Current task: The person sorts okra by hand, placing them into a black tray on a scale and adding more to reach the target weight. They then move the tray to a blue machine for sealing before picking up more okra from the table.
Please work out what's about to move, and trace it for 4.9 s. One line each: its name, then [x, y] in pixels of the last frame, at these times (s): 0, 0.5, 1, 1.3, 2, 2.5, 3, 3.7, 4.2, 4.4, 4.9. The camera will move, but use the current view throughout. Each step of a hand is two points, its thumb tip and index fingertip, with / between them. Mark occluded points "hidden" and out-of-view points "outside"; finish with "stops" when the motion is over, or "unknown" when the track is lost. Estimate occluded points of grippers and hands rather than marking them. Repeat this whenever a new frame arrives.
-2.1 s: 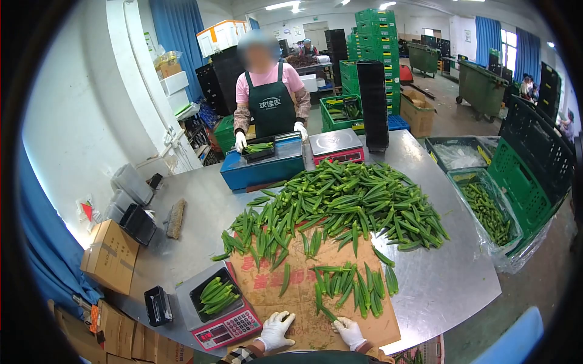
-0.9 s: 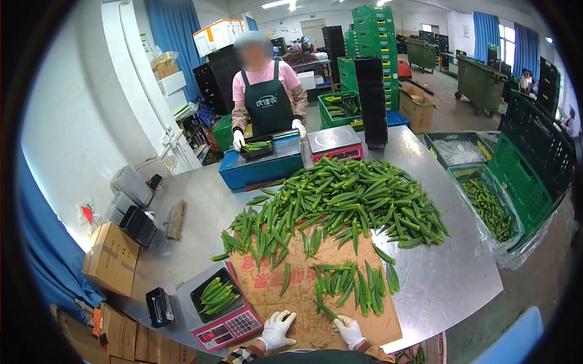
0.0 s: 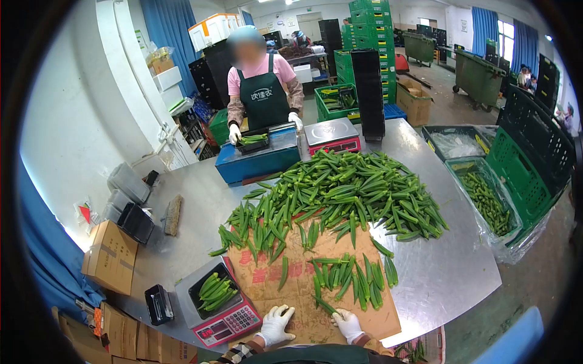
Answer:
bunch of okra pods: hidden hidden hidden hidden hidden hidden hidden hidden [388, 267] [388, 267] [383, 246]
bunch of okra pods: hidden hidden hidden hidden hidden hidden hidden [313, 311] [324, 258] [329, 256] [320, 256]
right hand: [333, 314]/[331, 313] [333, 314]/[331, 313] [333, 314]/[331, 312] [333, 314]/[331, 312] [334, 314]/[333, 311] [334, 312]/[332, 311] [334, 311]/[333, 309] [317, 327]/[318, 320] [384, 275]/[394, 262] [386, 275]/[394, 264] [384, 252]/[386, 244]

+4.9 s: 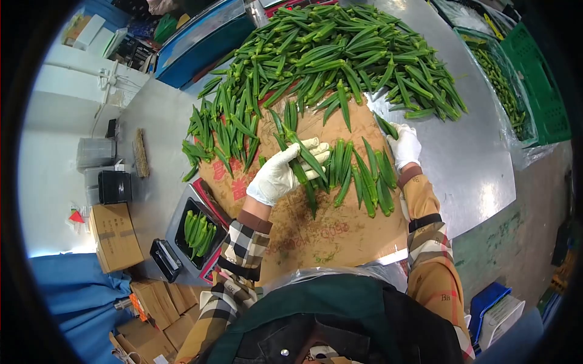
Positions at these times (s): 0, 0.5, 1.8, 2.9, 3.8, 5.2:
bunch of okra pods: [388, 128] [427, 197] [415, 181] [300, 249] [299, 272] [260, 263]
bunch of okra pods: [302, 162] [284, 158] [283, 174] [294, 249] hidden hidden
left hand: [295, 144]/[315, 140] [297, 160]/[297, 161] [288, 182]/[283, 168] [298, 251]/[302, 230] [276, 279]/[301, 272] [257, 281]/[239, 251]
right hand: [390, 136]/[392, 125] [420, 197]/[424, 191] [405, 186]/[407, 178] [310, 236]/[306, 220] [306, 261]/[304, 248] [257, 263]/[257, 248]

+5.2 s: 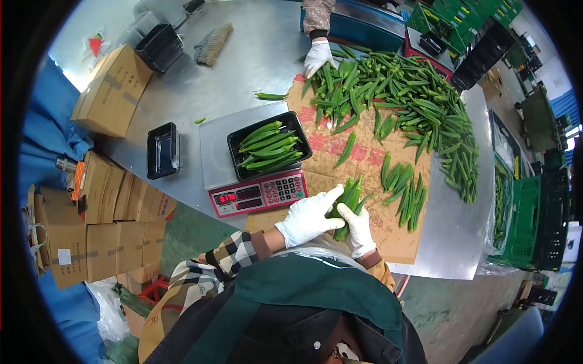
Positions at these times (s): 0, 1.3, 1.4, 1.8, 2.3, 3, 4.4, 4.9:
black plastic tray: [269, 146] [270, 139] [269, 115] [263, 69] [263, 63] stops
black plastic tray: [162, 150] [162, 150] [162, 150] [162, 150] [161, 151] [169, 116] [253, 150] [253, 150]
bunch of okra pods: [347, 207] [354, 217] [355, 217] [361, 215] [342, 212] [347, 220] [253, 148] [253, 148]
left hand: [341, 221]/[340, 186] [239, 138]/[238, 133] [239, 115]/[238, 110] [242, 74]/[235, 75] [174, 149]/[175, 152] [178, 136]/[175, 133] [225, 157]/[217, 141] [281, 138]/[271, 115]
right hand: [339, 207]/[340, 195] [350, 212]/[350, 202] [352, 211]/[353, 201] [355, 206]/[358, 198] [337, 207]/[337, 201] [349, 217]/[349, 215] [271, 142]/[268, 148] [405, 216]/[409, 210]

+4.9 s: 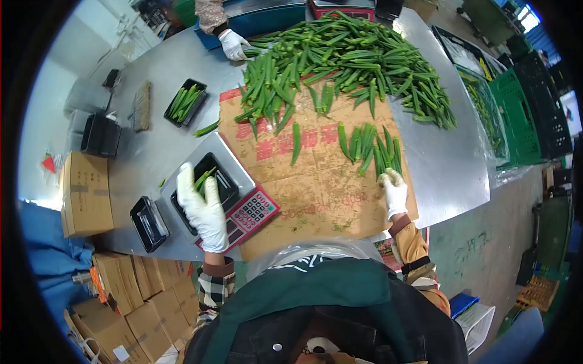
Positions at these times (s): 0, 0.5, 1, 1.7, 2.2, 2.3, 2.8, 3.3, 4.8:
bunch of okra pods: hidden [298, 135] [340, 134] [343, 138] [344, 145] [345, 147] [328, 170] [207, 190] [188, 216]
left hand: [211, 180]/[191, 166] [303, 145]/[293, 134] [346, 141]/[336, 139] [348, 145]/[342, 142] [348, 134]/[356, 134] [343, 132]/[356, 133] [339, 163]/[343, 155] [211, 205]/[197, 176] [250, 221]/[246, 211]
right hand: [383, 177]/[386, 169] [384, 171]/[394, 161] [389, 155]/[392, 155] [404, 147]/[408, 144] [395, 179]/[401, 171] [395, 174]/[398, 168] [337, 201]/[344, 164] [344, 203]/[341, 191] [309, 213]/[304, 202]

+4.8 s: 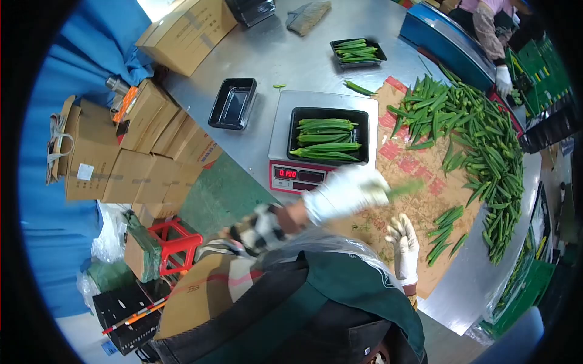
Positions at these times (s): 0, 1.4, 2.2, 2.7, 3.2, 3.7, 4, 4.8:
black plastic tray: [329, 136] [352, 65] [355, 60] stops
black plastic tray: [232, 104] [232, 104] [232, 104] [235, 100] [231, 100] [255, 85] [279, 72] [324, 127]
bunch of okra pods: [326, 141] [350, 64] [355, 58] stops
bunch of okra pods: hidden hidden [428, 231] [406, 241] [400, 241] [403, 246] [405, 249] [443, 253]
left hand: [382, 201]/[382, 190] [331, 69]/[326, 64] [394, 103]/[390, 98] [260, 88]/[254, 87] [243, 105]/[242, 110] unknown
right hand: [402, 233]/[401, 220] [414, 229]/[411, 226] [420, 220]/[416, 215] [409, 226]/[404, 221] [403, 225]/[399, 220] unknown

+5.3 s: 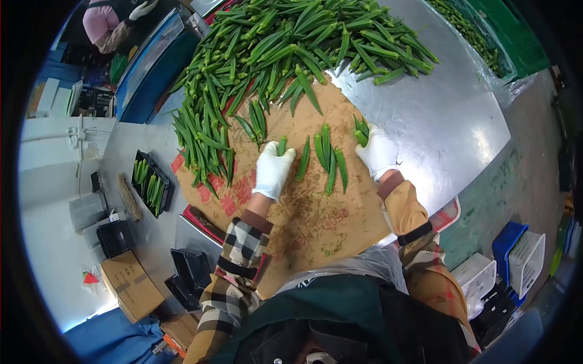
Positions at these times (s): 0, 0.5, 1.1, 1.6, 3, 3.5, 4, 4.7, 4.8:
bunch of okra pods: [362, 134] [349, 153] [356, 158] [331, 172] [343, 187] [300, 220] [243, 256] [190, 283] [190, 283]
left hand: [293, 151]/[287, 150] [304, 146]/[298, 143] [254, 152]/[245, 149] [299, 137]/[292, 130] [291, 210]/[287, 189] [299, 225]/[294, 194] [220, 262]/[239, 220] [170, 285]/[162, 276] [165, 294]/[158, 287]
right hand: [357, 147]/[366, 131] [340, 168]/[356, 143] [345, 169]/[358, 141] [340, 171]/[335, 161] [327, 197]/[327, 180] [295, 215]/[293, 200] [284, 247]/[274, 228] [318, 222]/[313, 217] [328, 215]/[325, 211]

